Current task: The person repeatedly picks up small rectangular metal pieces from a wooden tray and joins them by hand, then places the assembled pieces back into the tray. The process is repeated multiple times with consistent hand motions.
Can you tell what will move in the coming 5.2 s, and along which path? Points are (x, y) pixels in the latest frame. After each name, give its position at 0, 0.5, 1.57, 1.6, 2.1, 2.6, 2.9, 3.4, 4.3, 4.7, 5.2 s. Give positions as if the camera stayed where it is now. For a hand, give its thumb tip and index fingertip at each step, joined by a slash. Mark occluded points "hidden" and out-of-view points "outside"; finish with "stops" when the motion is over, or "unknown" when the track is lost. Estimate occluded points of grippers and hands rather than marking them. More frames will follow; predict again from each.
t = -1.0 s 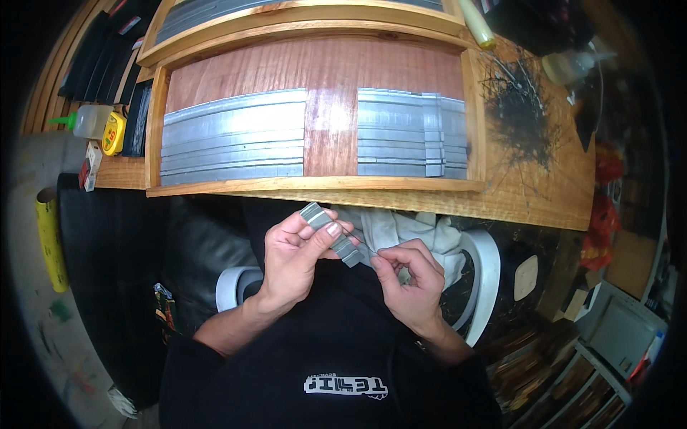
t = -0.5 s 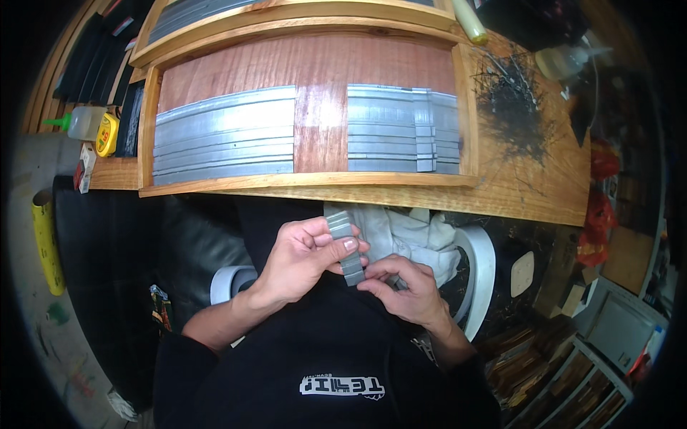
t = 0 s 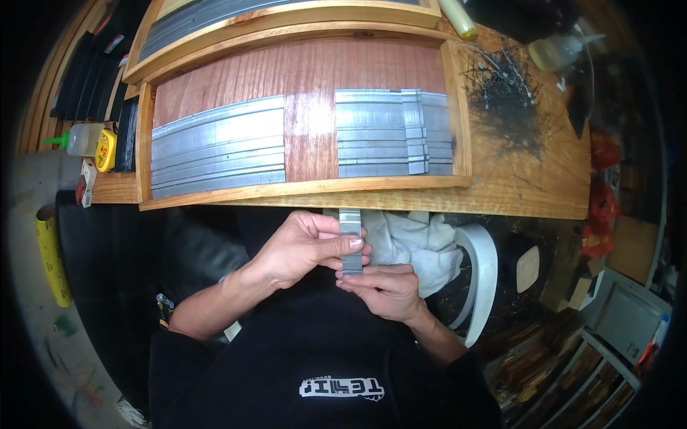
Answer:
stack of small silver metal pieces: (351, 241) (351, 263) (343, 264) (343, 264) (343, 267) (343, 268) (344, 268) (341, 265) (333, 233) (353, 81) outside
left hand: (356, 241)/(364, 234) (361, 258)/(366, 260) (353, 257)/(359, 255) (353, 258)/(359, 255) (352, 263)/(359, 258) (354, 263)/(362, 259) (356, 267)/(363, 262) (351, 262)/(357, 259) (339, 224)/(359, 209) (354, 156)/(322, 50) (261, 47)/(249, 21)
right hand: (346, 286)/(343, 277) (353, 232)/(348, 234) (354, 244)/(351, 223) (354, 245)/(352, 223) (351, 247)/(353, 229) (354, 246)/(356, 230) (356, 243)/(352, 237) (433, 227)/(428, 227) (341, 238)/(331, 226) (335, 142)/(316, 115) outside

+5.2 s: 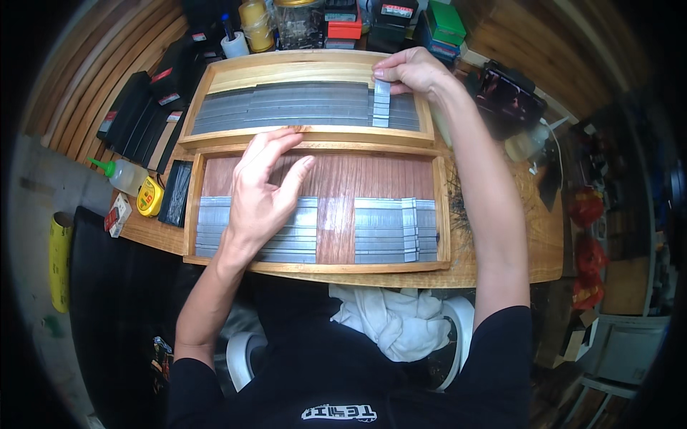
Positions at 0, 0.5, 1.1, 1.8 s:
right hand: (374, 71)/(372, 67) (368, 78)/(368, 72) (386, 104)/(383, 107) (382, 108)/(379, 116)

